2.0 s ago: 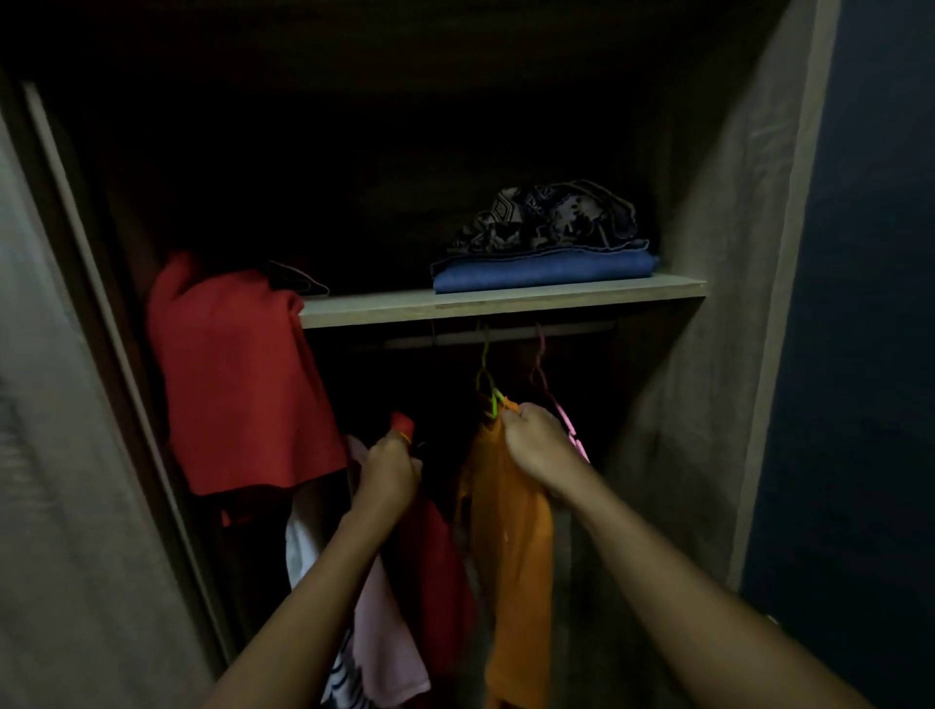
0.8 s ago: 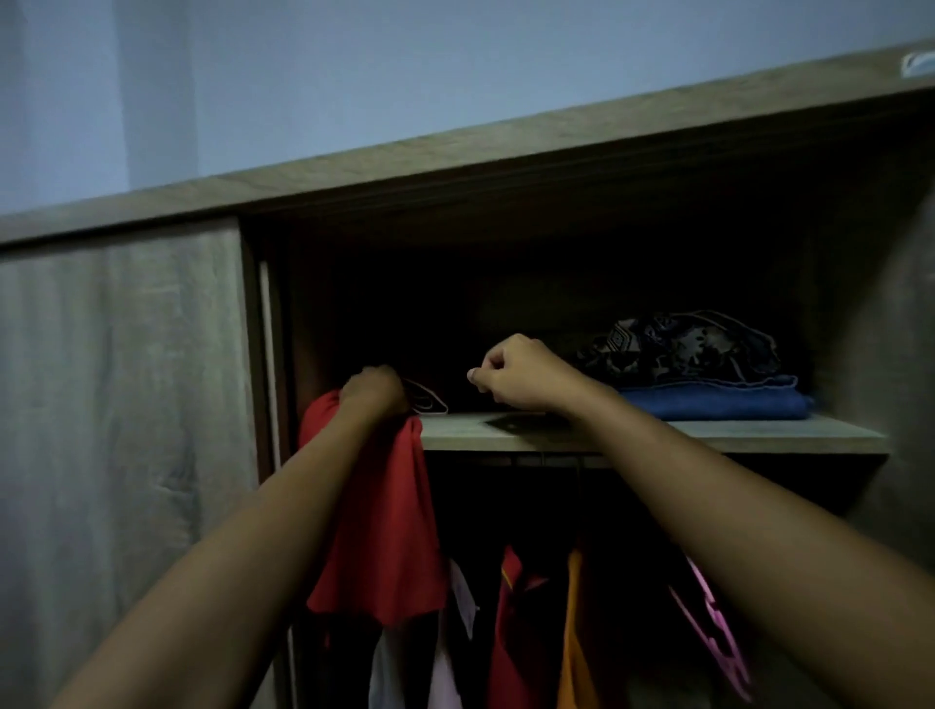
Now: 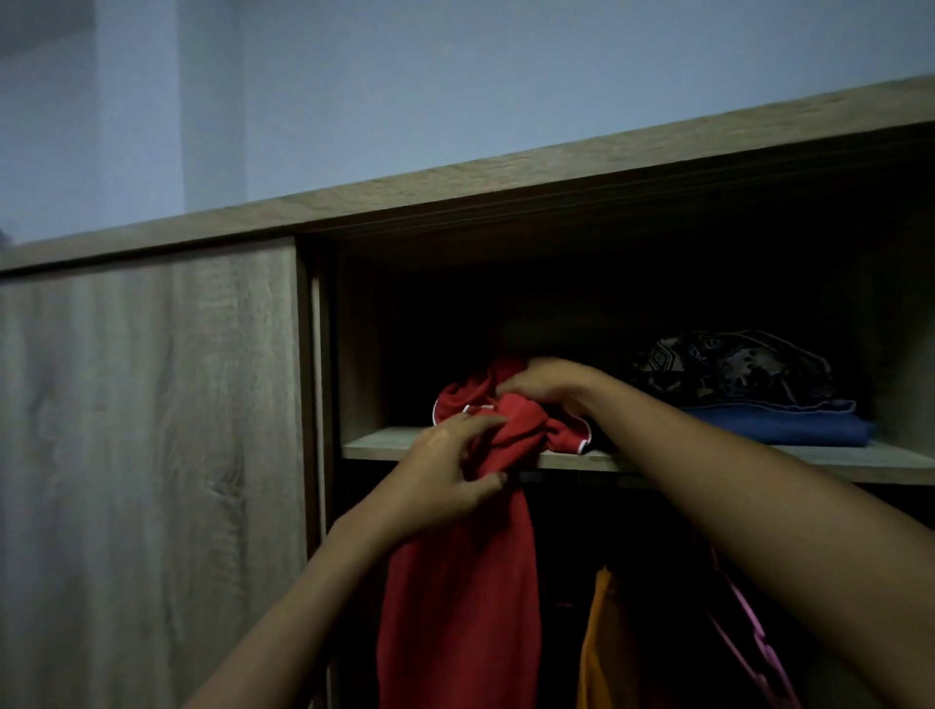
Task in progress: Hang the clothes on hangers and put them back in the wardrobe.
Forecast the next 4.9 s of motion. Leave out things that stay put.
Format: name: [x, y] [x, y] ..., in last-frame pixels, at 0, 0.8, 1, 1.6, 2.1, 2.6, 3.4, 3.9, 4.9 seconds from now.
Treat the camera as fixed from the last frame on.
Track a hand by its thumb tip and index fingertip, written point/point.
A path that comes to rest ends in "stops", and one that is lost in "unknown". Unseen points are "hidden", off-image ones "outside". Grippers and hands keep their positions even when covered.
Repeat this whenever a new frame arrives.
red polo shirt with white trim: [467, 548] [499, 597] [474, 667] outside outside outside outside outside outside
pink plastic hanger: [745, 629] [745, 629] [745, 629] [745, 629] [745, 629] [745, 629] [745, 629] [713, 581] outside
left hand: [500, 471]/[507, 417] [423, 409]/[433, 409] [428, 438]/[448, 437] [422, 521]/[413, 545] [419, 623]/[415, 603] [479, 698]/outside [540, 545]/[542, 586] [545, 540]/[539, 566] [585, 584]/[596, 598]
right hand: [497, 396]/[502, 406] [496, 464]/[501, 420] [459, 525]/[485, 473] [430, 563]/[421, 602] [412, 601]/[396, 599] [622, 563]/[602, 568] [674, 604]/[682, 610] [695, 589]/[728, 600] outside

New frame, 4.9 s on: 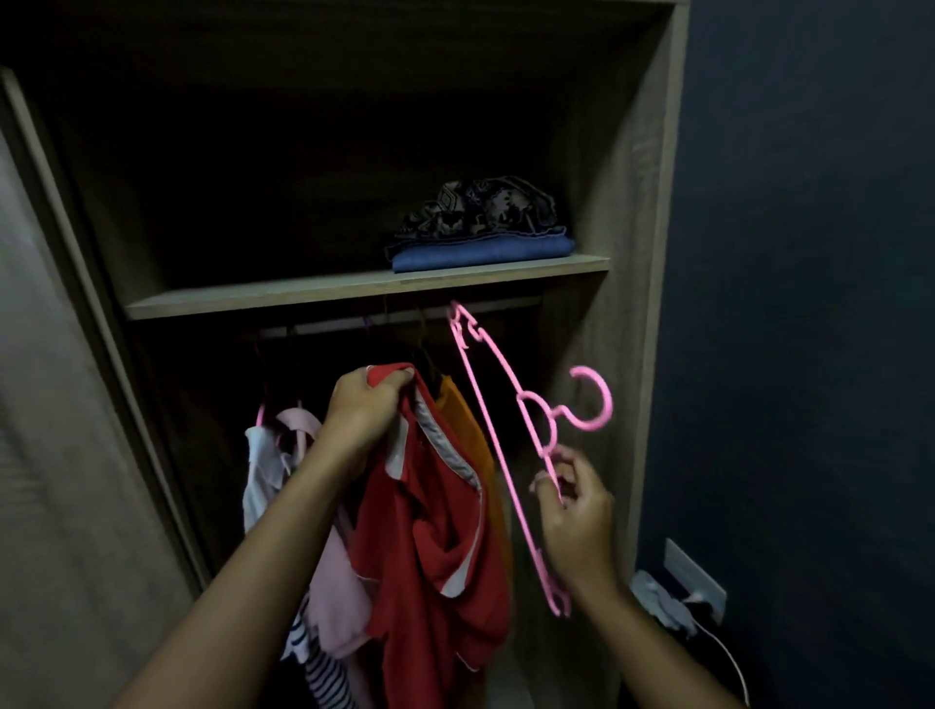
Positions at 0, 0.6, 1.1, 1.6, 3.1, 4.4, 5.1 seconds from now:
red polo shirt with white trim: [427, 548] [466, 627] [419, 612] [470, 617] [392, 661] [702, 617] [519, 491]
pink plastic hanger: [523, 431] hidden [461, 471] [496, 495] [366, 452] [603, 443] [506, 338]
orange shirt on a hanger: [479, 468] hidden hidden hidden hidden [480, 543] [467, 500]
left hand: [408, 367]/[416, 373] [430, 331]/[440, 345] [318, 314]/[338, 330] [292, 336]/[297, 356] [322, 441]/[316, 464] [491, 448]/[469, 436] [454, 410]/[435, 397]
right hand: [541, 474]/[538, 456] [631, 346]/[580, 404] [503, 414]/[511, 427] [494, 475]/[524, 476] [495, 387]/[477, 372] [671, 432]/[696, 453] [520, 374]/[510, 382]

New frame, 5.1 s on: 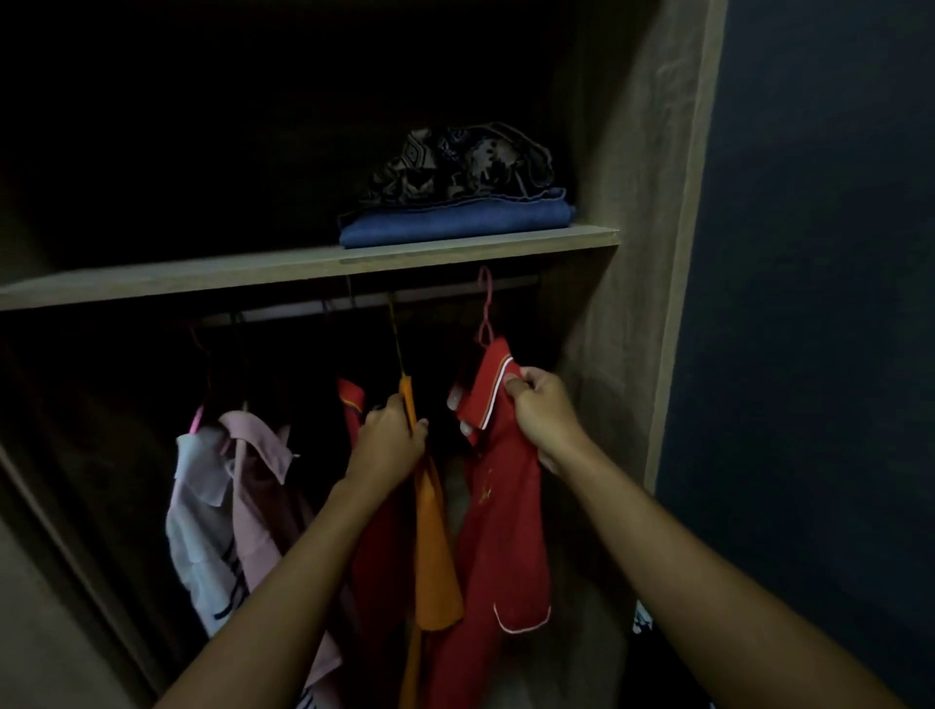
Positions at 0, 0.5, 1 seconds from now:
red polo shirt with white trim: [500, 526] [529, 516] [528, 530]
orange shirt on a hanger: [431, 541] [472, 521] [457, 511]
left hand: [427, 420]/[406, 402] [444, 416]/[427, 406] [395, 383]/[377, 360]
right hand: [507, 379]/[494, 390] [504, 381]/[492, 386] [474, 364]/[469, 354]

